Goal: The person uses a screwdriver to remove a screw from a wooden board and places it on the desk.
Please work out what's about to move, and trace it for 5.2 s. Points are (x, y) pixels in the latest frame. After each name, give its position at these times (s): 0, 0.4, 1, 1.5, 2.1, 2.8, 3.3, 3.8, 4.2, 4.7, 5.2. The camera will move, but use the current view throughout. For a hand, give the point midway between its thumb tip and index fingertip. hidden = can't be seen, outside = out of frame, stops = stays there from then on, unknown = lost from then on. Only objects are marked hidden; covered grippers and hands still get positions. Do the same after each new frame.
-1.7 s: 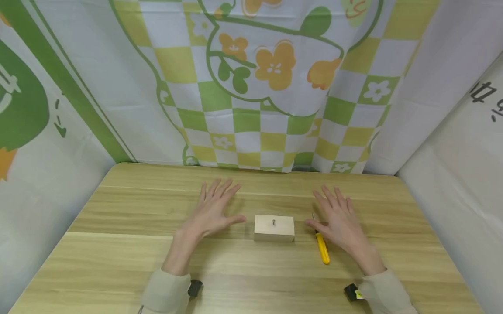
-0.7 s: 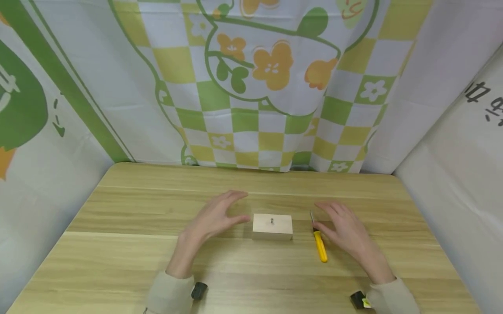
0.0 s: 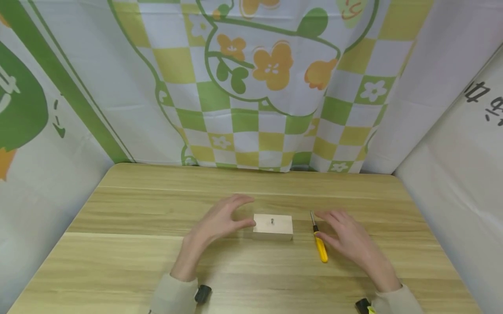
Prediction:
yellow-handled screwdriver: (320, 242) (320, 242) (320, 242) (320, 242) (320, 242) (320, 244) (320, 244) (317, 239) (319, 228) (314, 220) (301, 209)
left hand: (248, 210) (252, 215) (253, 217) (253, 220) stops
right hand: (308, 222) (307, 227) (307, 232) (306, 243) (308, 249) (310, 256) (310, 254) (305, 239) (306, 227) (300, 219) (286, 208)

